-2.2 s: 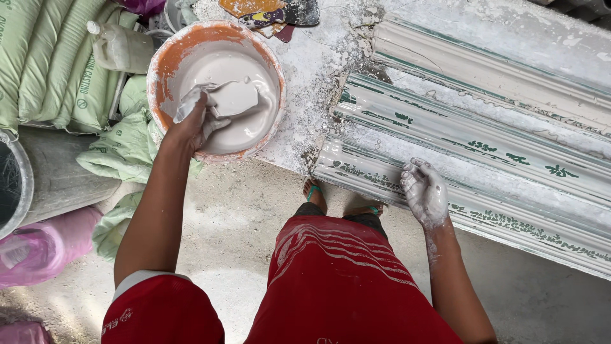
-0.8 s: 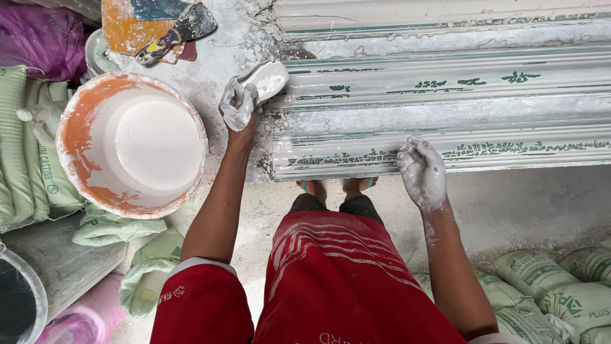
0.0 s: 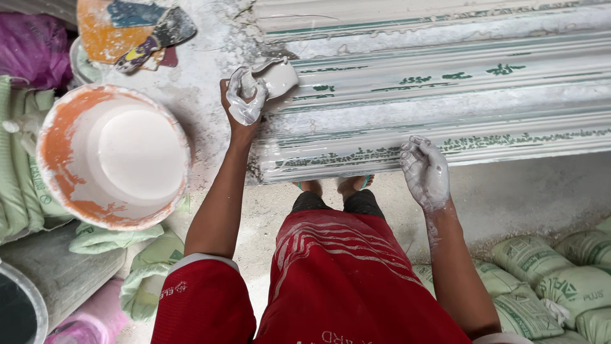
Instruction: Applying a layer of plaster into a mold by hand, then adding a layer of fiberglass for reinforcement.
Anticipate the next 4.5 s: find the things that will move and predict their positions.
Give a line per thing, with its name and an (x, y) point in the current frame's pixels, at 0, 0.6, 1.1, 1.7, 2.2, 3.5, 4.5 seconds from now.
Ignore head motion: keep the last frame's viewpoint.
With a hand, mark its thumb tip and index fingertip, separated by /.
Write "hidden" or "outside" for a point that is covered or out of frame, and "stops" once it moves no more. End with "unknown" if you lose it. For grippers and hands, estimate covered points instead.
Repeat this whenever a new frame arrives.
plaster-coated plastic scoop: (273, 79) (413, 64) (608, 39) outside outside outside outside
left hand: (267, 87)/(249, 73) (401, 66)/(395, 49) (588, 43)/(599, 22) outside outside outside outside
right hand: (423, 150)/(414, 143) (538, 151)/(531, 145) outside outside outside outside outside

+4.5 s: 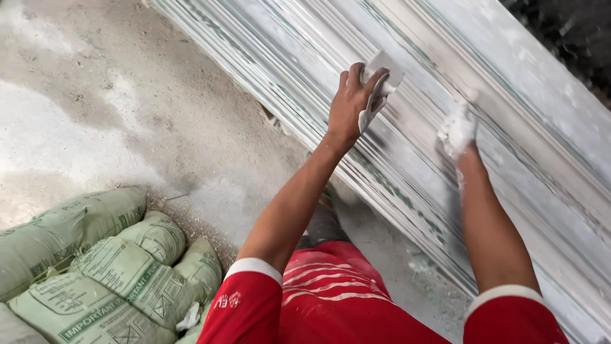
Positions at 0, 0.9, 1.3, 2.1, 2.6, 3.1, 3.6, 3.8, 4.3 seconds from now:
plaster-coated plastic scoop: (384, 74) outside outside outside outside outside outside outside outside
left hand: (383, 98)/(385, 75) outside outside outside outside outside outside outside outside
right hand: (470, 95)/(460, 116) outside outside outside outside outside outside outside outside

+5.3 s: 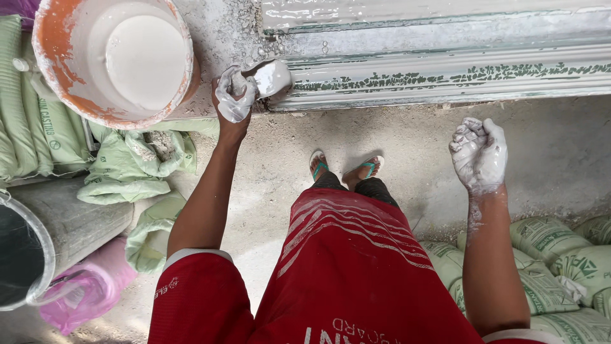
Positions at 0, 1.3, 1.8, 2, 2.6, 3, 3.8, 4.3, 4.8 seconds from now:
plaster-coated plastic scoop: (267, 79) outside outside outside outside outside outside outside outside
left hand: (253, 85)/(241, 72) outside outside outside outside outside outside outside outside
right hand: (487, 124)/(476, 130) outside outside outside outside outside outside outside outside

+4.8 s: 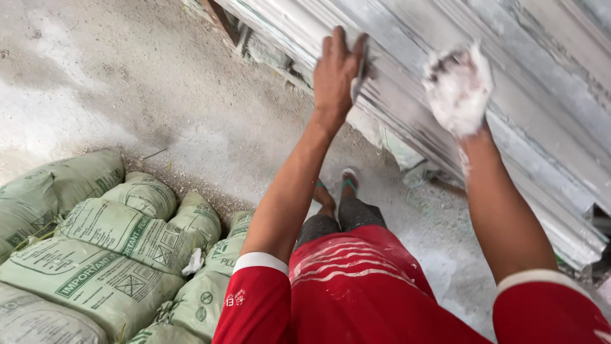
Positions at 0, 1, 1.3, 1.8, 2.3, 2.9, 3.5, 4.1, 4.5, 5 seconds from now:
plaster-coated plastic scoop: (362, 61) outside outside outside outside outside hidden hidden hidden hidden
left hand: (372, 69)/(366, 34) outside outside outside outside outside outside outside (472, 43)/(441, 25) (587, 153)/(563, 138)
right hand: (475, 52)/(452, 71) outside outside outside outside outside outside outside (468, 34)/(452, 20) (606, 152)/(587, 136)

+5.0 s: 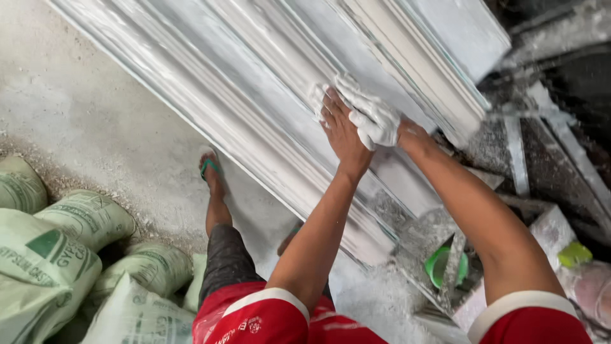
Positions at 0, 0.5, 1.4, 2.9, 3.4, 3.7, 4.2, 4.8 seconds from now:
left hand: (360, 115)/(332, 92) (435, 207)/(410, 183) (207, 204)/(236, 186) outside outside outside outside outside
right hand: (361, 106)/(350, 88) (418, 213)/(433, 198) (414, 173)/(414, 181) outside unknown

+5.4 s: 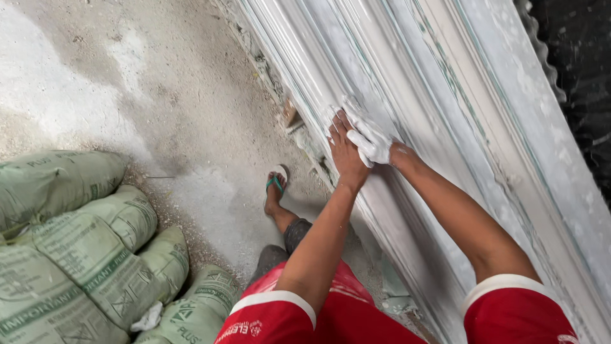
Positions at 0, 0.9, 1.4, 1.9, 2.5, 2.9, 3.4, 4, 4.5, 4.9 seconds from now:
left hand: (364, 144)/(342, 119) outside outside outside outside outside outside outside outside outside
right hand: (347, 118)/(341, 103) outside/(500, 338) outside outside outside outside outside outside outside outside

